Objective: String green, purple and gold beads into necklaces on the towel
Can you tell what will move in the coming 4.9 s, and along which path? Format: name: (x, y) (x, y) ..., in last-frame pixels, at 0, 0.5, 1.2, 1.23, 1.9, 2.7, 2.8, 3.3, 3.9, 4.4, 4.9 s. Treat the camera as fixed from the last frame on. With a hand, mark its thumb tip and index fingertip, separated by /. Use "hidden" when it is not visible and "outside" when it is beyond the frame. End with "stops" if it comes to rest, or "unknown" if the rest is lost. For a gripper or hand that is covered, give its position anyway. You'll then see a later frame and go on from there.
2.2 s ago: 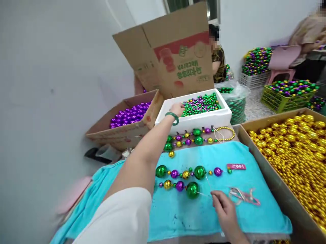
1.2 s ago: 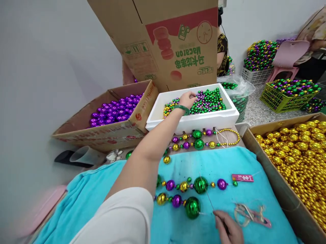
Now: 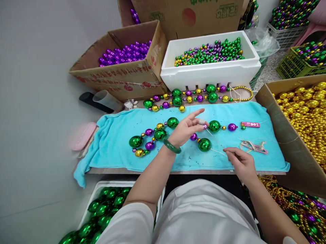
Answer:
small purple bead: (205, 127) (224, 140) (222, 140) (222, 140) (223, 140) (233, 137) (231, 138) (224, 141) (224, 140) (225, 148) hidden
large gold bead: (182, 108) (182, 107) (203, 106) (203, 106) (216, 119) (231, 128) (228, 129) (220, 132) (220, 133) (226, 140) (225, 141)
small green bead: (201, 122) (201, 122) hidden hidden hidden (202, 119) (201, 115) (207, 111) (208, 111) (226, 133) (231, 140)
long beading needle: (216, 140) (218, 128) (217, 130) (217, 130) (221, 131) (226, 118) (223, 119) (216, 125) (215, 124) (224, 114) (246, 114)
left hand: (204, 126)/(205, 111) (187, 110)/(186, 109) (199, 104)/(205, 104) (199, 104)/(204, 105) (220, 125)/(219, 115) (205, 124)/(206, 122) (205, 119)/(207, 118) (206, 110)/(208, 107) (210, 114)/(208, 102) (228, 119)/(226, 123) (239, 135)/(240, 121)
right hand: (227, 153)/(223, 152) (230, 143)/(226, 144) (227, 144)/(223, 143) (227, 144)/(223, 143) (229, 142)/(225, 142) (237, 140)/(234, 139) (234, 141)/(232, 140) (229, 142)/(226, 143) (229, 142)/(226, 143) (231, 139)/(229, 136) (239, 128)/(235, 129)

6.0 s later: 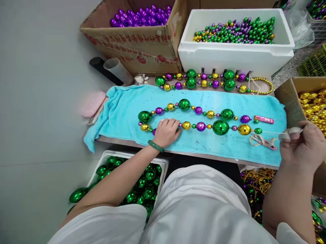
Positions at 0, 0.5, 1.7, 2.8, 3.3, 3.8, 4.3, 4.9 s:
large green, purple and gold bead necklace: (186, 117) (181, 119) (173, 110) (176, 107) stops
large gold bead: (244, 129) (180, 123) stops
small green bead: (258, 131) (251, 134) (194, 125) hidden hidden hidden (189, 127) (189, 127)
long beading needle: hidden (292, 122) (275, 110) hidden (265, 131) stops
left hand: (181, 130)/(181, 122) (149, 121)/(151, 115) (194, 130)/(194, 120) (195, 135)/(196, 135) (210, 134)/(212, 132) (268, 130)/(281, 126) (270, 126)/(264, 124) (232, 104)/(228, 104)
right hand: (306, 125)/(302, 125) (290, 127)/(288, 126) (263, 122)/(258, 124) (261, 129)/(255, 128) (310, 135)/(302, 135) unknown

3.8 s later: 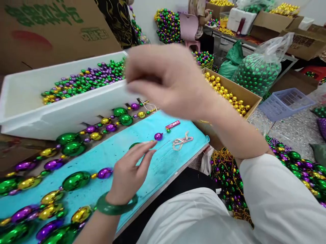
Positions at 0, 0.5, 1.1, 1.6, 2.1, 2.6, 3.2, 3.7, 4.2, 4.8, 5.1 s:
strand of small gold beads: hidden hidden (167, 149) (169, 148) (172, 149) (178, 146) (178, 146) (181, 143) (181, 144) (181, 144) (174, 150)
small scissors with cloth-wrapped handles: (182, 141) (182, 141) (182, 141) (182, 141) (203, 137) (181, 158) (174, 177) (181, 171) (181, 169) (182, 169) (184, 141)
left hand: (152, 156)/(158, 145) (145, 155)/(150, 151) (106, 161)/(108, 160) (123, 160)/(125, 160) (129, 161)/(131, 161) (148, 160)/(150, 159) (155, 161)/(156, 161) (162, 163)/(162, 164) (162, 163)/(162, 164) (161, 164)/(161, 165) (156, 166)/(155, 167)

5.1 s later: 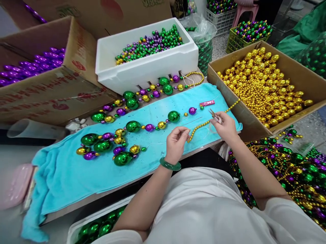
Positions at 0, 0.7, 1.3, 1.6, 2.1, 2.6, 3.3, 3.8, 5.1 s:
strand of small gold beads: (209, 122) (209, 120) (201, 119) (200, 112) (216, 110) (212, 114) (208, 112) (199, 118) (203, 116)
small scissors with cloth-wrapped handles: (216, 118) (246, 128) (231, 124) (212, 122) (217, 126) stops
left hand: (190, 131)/(189, 132) (175, 129)/(175, 128) (153, 117)/(152, 119) (161, 106)/(160, 107) (190, 114)/(190, 116) (208, 131)/(213, 132) (166, 117)/(168, 117) (166, 127)/(168, 128) (175, 127)/(177, 127)
right hand: (210, 121)/(212, 118) (242, 134)/(245, 137) (227, 125)/(227, 126) (212, 120)/(212, 115) (190, 113)/(191, 114) (202, 82)/(203, 89) (171, 118)/(175, 120) (166, 127)/(168, 129) (178, 120)/(179, 122)

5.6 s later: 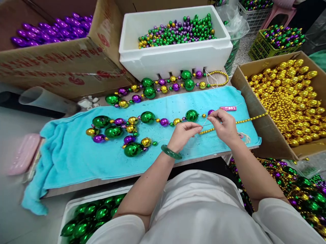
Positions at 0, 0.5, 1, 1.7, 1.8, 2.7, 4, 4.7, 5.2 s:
strand of small gold beads: (237, 123) (235, 123) (235, 123) (222, 126) (220, 126) (242, 122) (237, 122) (237, 122) (242, 121)
left hand: (203, 129)/(202, 128) (204, 121)/(204, 120) (202, 119)/(202, 120) (204, 127)/(205, 126) (200, 121)/(203, 117) (204, 120)/(204, 121) (205, 122)/(205, 123) (207, 122)/(205, 122) (203, 125)/(202, 127)
right hand: (209, 118)/(210, 120) (204, 124)/(202, 126) (208, 122)/(207, 125) (216, 114)/(216, 117) (213, 118)/(213, 121) (213, 118)/(212, 121) (205, 122)/(207, 123) (209, 121)/(208, 124) (220, 115)/(219, 118)

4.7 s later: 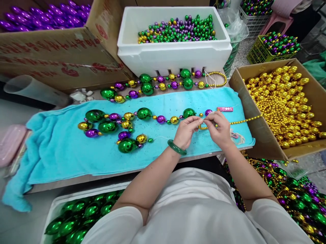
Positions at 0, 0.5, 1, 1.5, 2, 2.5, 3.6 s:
strand of small gold beads: (233, 123) (238, 122) (218, 125) (213, 124) (214, 128) (186, 133) (202, 136)
small scissors with cloth-wrapped handles: (237, 137) (237, 137) (230, 132) (230, 130) (231, 132) (235, 134) (231, 135)
left hand: (204, 121)/(202, 121) (200, 124)/(198, 126) (180, 129)/(177, 128) (167, 129)/(166, 130) (177, 127)/(176, 126) (225, 126)/(222, 131) (199, 131)/(201, 129)
right hand: (206, 120)/(205, 123) (217, 115)/(216, 118) (232, 123)/(229, 123) (228, 124)/(225, 122) (229, 126)/(226, 126) (241, 115)/(238, 115) (223, 127)/(223, 128)

